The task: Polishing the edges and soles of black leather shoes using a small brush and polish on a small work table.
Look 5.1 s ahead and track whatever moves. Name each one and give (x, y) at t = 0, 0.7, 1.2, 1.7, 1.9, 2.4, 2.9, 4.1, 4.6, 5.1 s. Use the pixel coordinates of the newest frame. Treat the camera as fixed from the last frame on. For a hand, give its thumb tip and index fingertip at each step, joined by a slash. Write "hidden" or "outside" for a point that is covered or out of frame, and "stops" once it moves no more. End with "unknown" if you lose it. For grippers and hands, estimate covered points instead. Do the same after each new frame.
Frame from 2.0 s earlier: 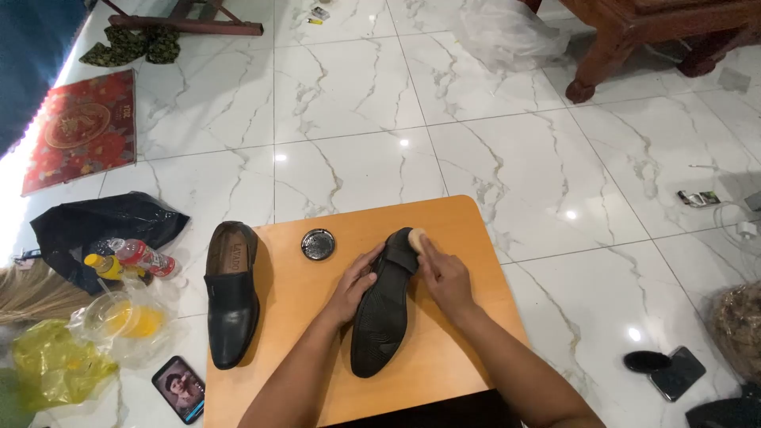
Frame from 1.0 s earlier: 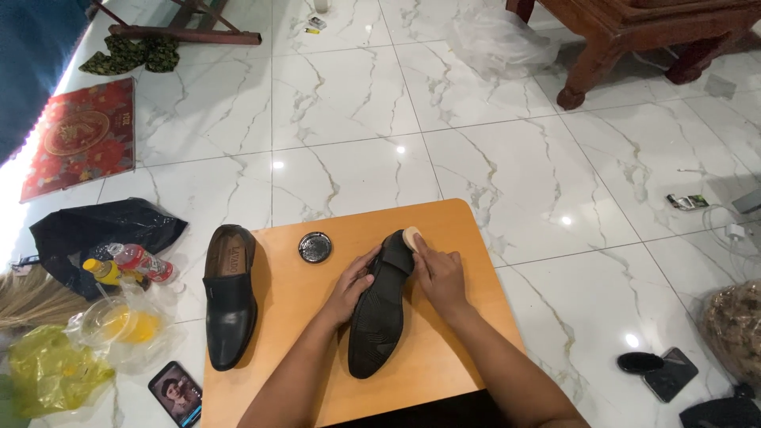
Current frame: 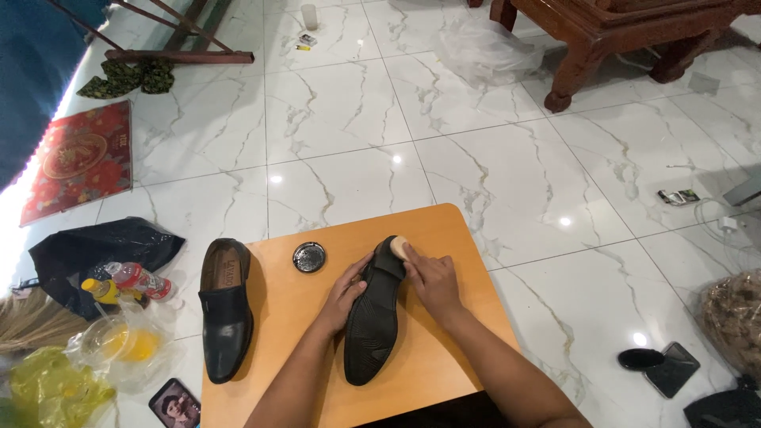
small wooden shoe brush: (400, 247) (404, 239) (391, 256) (387, 271) (400, 246) (398, 244) (392, 251) (400, 271) (407, 255) (410, 263)
right hand: (407, 265)/(404, 244) (413, 257)/(410, 238) (398, 272)/(395, 260) (397, 285)/(392, 268) (410, 262)/(405, 243) (408, 259)/(403, 241) (403, 265)/(399, 246) (413, 283)/(409, 263) (415, 268)/(411, 249) (424, 278)/(414, 258)

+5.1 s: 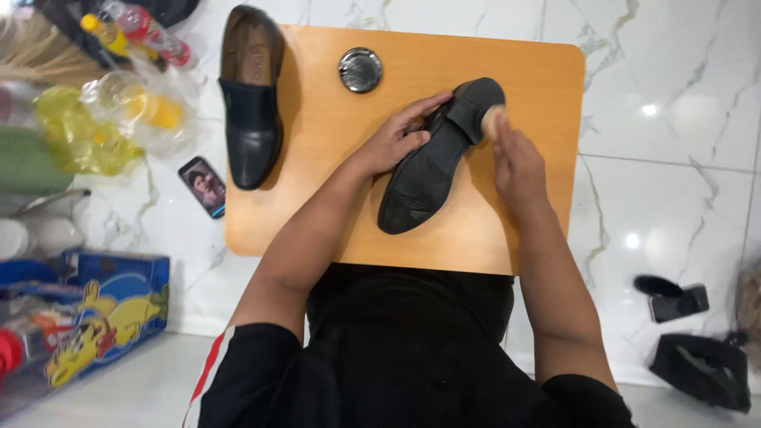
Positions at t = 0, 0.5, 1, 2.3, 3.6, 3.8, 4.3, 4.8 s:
black leather shoe: (436, 158) (429, 160) (433, 172) (448, 148) (453, 157) (450, 150) (449, 161) (440, 154)
small wooden shoe brush: (491, 121) (496, 122) (487, 93) (489, 127) (509, 99) (503, 110) (511, 102) (506, 100)
left hand: (437, 131)/(451, 93) (431, 142)/(442, 96) (438, 153)/(453, 114) (447, 139)/(434, 85) (443, 140)/(440, 92) (442, 133)/(434, 84) (441, 144)/(437, 93) (430, 136)/(432, 87)
right hand: (499, 147)/(500, 118) (508, 143)/(504, 116) (501, 95)/(485, 116) (502, 119)/(487, 144) (517, 116)/(513, 89) (509, 130)/(506, 98) (517, 121)/(517, 90) (513, 121)/(510, 90)

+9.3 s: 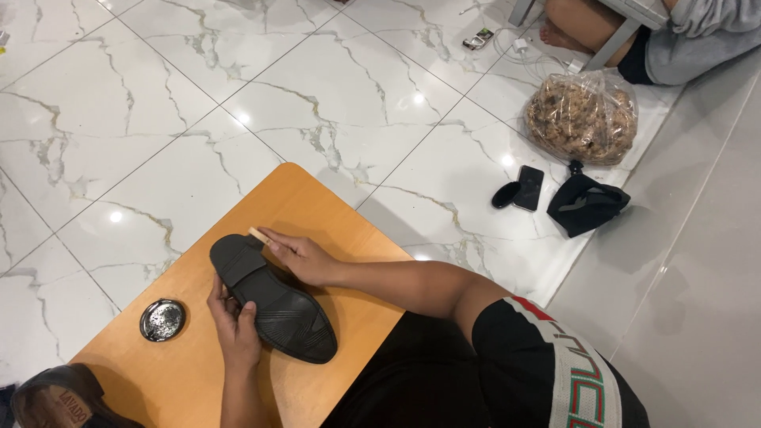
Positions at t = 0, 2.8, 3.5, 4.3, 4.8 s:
small wooden shoe brush: (257, 238) (267, 253) (257, 268) (252, 257) (257, 255)
left hand: (248, 302)/(219, 274) outside (244, 318)/(198, 296) (230, 315)/(183, 295) (224, 314)/(199, 291)
right hand: (272, 243)/(258, 226) (282, 252)/(270, 243) (279, 272)/(260, 260) (273, 265)/(253, 247) (267, 266)/(256, 235)

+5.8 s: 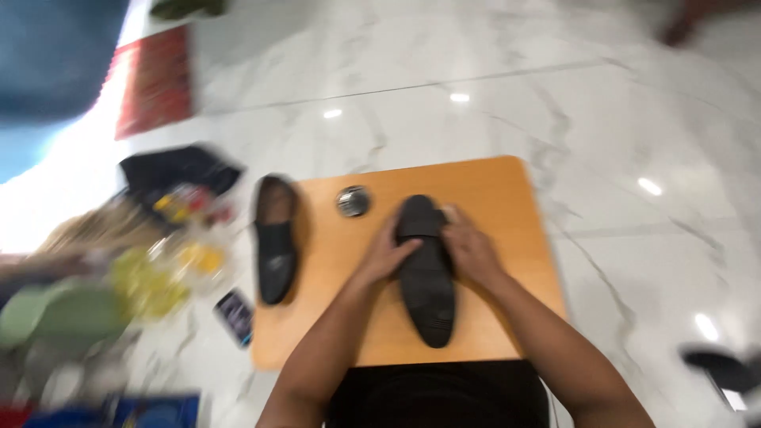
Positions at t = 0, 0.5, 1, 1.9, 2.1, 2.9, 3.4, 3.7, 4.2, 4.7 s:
left hand: (423, 239)/(409, 203) (409, 242)/(404, 202) (402, 247)/(404, 201) (413, 253)/(405, 200) (409, 247)/(405, 201) (410, 238)/(409, 203) (417, 240)/(412, 205) (424, 249)/(417, 206) (415, 240)/(413, 206) (415, 242)/(414, 204)
right hand: (444, 233)/(438, 228) (448, 231)/(449, 203) (447, 233)/(448, 207) (445, 231)/(448, 204) (448, 231)/(449, 205) (458, 228)/(458, 201) (448, 236)/(448, 214) (446, 242)/(444, 221) (451, 234)/(450, 209) (451, 231)/(445, 213)

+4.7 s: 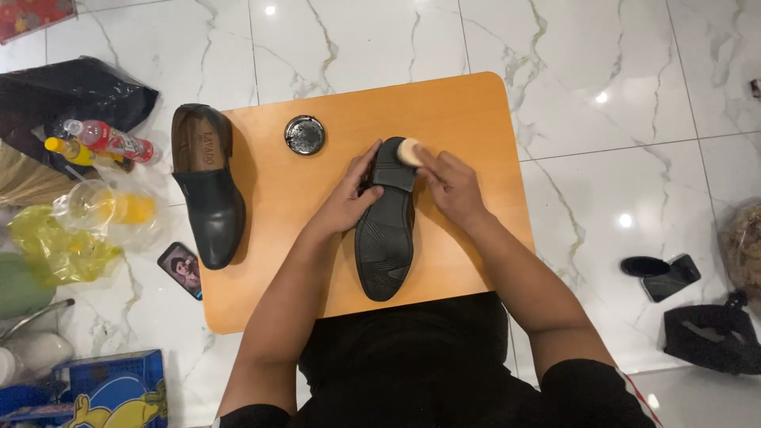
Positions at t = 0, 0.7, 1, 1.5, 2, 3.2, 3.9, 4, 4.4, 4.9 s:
black leather shoe: (386, 220) (378, 226) (375, 224) (378, 222) (381, 218) (375, 224) (386, 212) (383, 205) stops
small wooden shoe brush: (409, 152) (419, 161) (417, 161) (406, 179) (410, 147) (420, 146) (422, 146) (412, 157) (407, 148) (415, 153)
left hand: (382, 186)/(378, 140) (369, 189)/(368, 148) (368, 188)/(369, 146) (375, 181)/(375, 138) (375, 184)/(374, 139) (382, 194)/(383, 152) (379, 179)/(368, 138) (372, 174)/(359, 134) (368, 171)/(351, 132) (367, 171)/(352, 133)
right hand: (423, 171)/(416, 150) (430, 182)/(422, 159) (429, 181)/(424, 158) (419, 193)/(408, 181) (423, 166)/(418, 138) (442, 155)/(428, 140) (436, 155)/(427, 138) (428, 167)/(419, 151) (420, 161)/(413, 138) (423, 164)/(415, 144)

